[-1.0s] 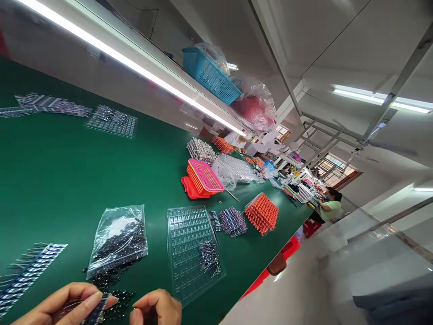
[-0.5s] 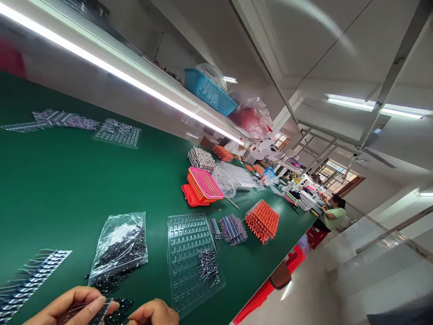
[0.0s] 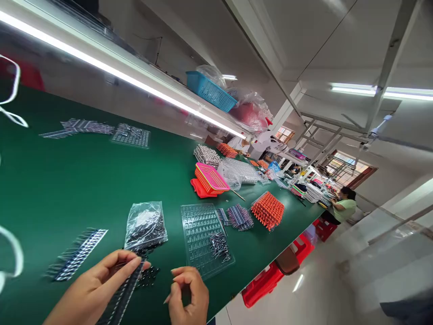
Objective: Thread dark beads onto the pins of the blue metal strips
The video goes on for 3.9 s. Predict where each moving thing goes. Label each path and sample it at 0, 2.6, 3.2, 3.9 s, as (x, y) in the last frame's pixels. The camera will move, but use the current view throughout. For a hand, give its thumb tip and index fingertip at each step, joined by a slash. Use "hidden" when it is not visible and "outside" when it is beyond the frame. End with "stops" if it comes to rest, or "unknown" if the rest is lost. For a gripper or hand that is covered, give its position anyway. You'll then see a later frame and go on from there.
blue metal pin strip: hidden hidden (114, 282) (98, 270)
right hand: (175, 286)/(171, 289) (155, 239)/(153, 241) (157, 229)/(154, 237) (151, 236)/(153, 245)

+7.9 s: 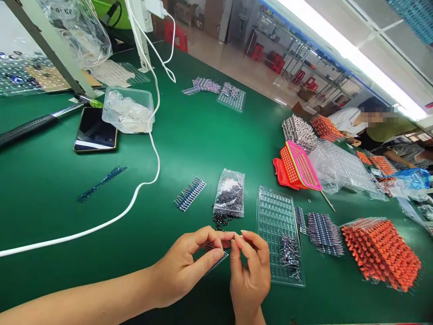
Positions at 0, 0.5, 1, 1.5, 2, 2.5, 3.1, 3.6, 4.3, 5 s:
blue metal pin strip: (216, 259) (215, 258) (215, 252) (211, 249) (211, 249) (212, 257) (214, 257) (212, 259) (211, 261) (202, 276)
small dark bead: (234, 237) (233, 238) (232, 239) (231, 239) (229, 239) (229, 243) (229, 245) stops
left hand: (224, 250)/(221, 258) (224, 246)/(219, 254) (222, 249)/(220, 256) (221, 248)/(220, 255) (222, 247)/(220, 253) (226, 239)/(222, 243) (226, 244)/(224, 247) stops
right hand: (237, 247)/(234, 239) (236, 247)/(235, 241) (235, 247)/(234, 243) (234, 245)/(233, 243) (233, 245)/(229, 242) (230, 247)/(230, 249) stops

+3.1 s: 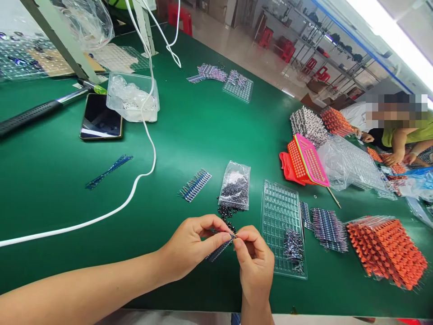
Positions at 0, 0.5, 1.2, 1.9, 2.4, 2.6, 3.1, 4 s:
blue metal pin strip: (220, 247) (219, 249) (217, 251) (208, 265) (210, 261) (210, 260) (206, 267) (204, 270)
small dark bead: (235, 237) (234, 237) (235, 237) (234, 239) (234, 238) (234, 239) (233, 243) (231, 248)
left hand: (232, 236)/(230, 238) (231, 237)/(230, 240) (231, 236)/(228, 242) (231, 239)/(228, 239) (231, 236)/(228, 239) (231, 237)/(227, 241) (232, 243)/(226, 246) (230, 246)/(224, 251)
right hand: (237, 240)/(235, 241) (237, 241)/(235, 242) (236, 241)/(235, 241) (236, 239)/(235, 240) (236, 238)/(234, 242) (235, 240)/(234, 242) (233, 245)/(232, 241) (231, 251)/(231, 247)

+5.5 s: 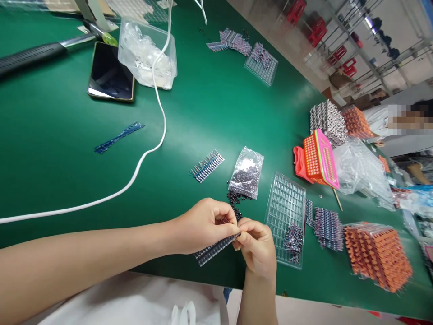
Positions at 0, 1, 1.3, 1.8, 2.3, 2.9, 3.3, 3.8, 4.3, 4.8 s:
blue metal pin strip: (214, 249) (223, 239) (227, 235) (232, 234) (231, 237) (232, 238) (228, 225) (223, 221) (227, 227) (233, 239)
small dark bead: (239, 234) (242, 228) (241, 225) (247, 224) (245, 226) (310, 238) (305, 233) hidden hidden hidden
small dark bead: hidden hidden hidden hidden hidden hidden hidden (238, 230) (241, 228) (251, 218)
left hand: (239, 231)/(234, 235) (242, 225)/(239, 229) (243, 229)/(245, 218) (244, 225)/(239, 227) (244, 227)/(236, 234) (249, 231)/(237, 231) (247, 213)/(236, 214) (243, 206)/(235, 206) (244, 217)/(238, 219) (247, 232)/(240, 230)
right hand: (240, 235)/(240, 233) (244, 232)/(245, 220) (245, 227)/(244, 225) (245, 230)/(248, 220) (247, 228)/(243, 227) (313, 245)/(308, 240) (306, 239)/(304, 232) (242, 233)/(238, 233) (245, 232)/(241, 235) (251, 226)/(251, 221)

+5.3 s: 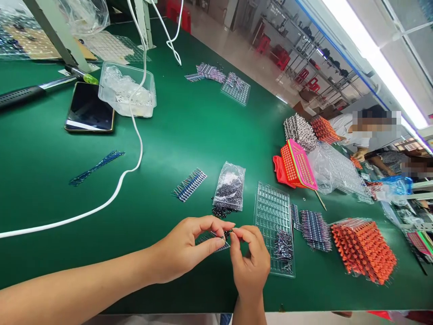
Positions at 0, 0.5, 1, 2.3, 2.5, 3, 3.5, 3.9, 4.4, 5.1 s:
small dark bead: (232, 230) (235, 232) (236, 234) (231, 232) (231, 232) (233, 233) (233, 233) (232, 239) stops
left hand: (225, 241)/(222, 245) (226, 242)/(222, 245) (227, 243)/(223, 246) (226, 239)/(222, 242) (226, 238)/(222, 241) (225, 239)/(223, 242) (227, 238)/(223, 241) (229, 234)/(223, 235) stops
right hand: (237, 236)/(233, 236) (237, 238)/(235, 238) (237, 241)/(236, 234) (234, 239)/(231, 234) (234, 240)/(232, 235) (234, 239)/(234, 234) (234, 240)/(233, 234) (233, 246)/(232, 243) stops

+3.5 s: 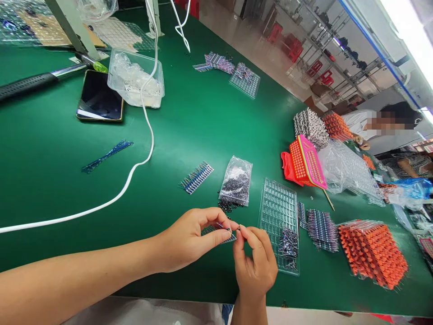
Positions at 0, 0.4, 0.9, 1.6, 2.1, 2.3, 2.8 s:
blue metal pin strip: (223, 235) (221, 243) (221, 242) (219, 244) (215, 249) (213, 252) (210, 256)
right hand: (240, 234)/(239, 229) (239, 240)/(238, 237) (239, 239)/(237, 236) stops

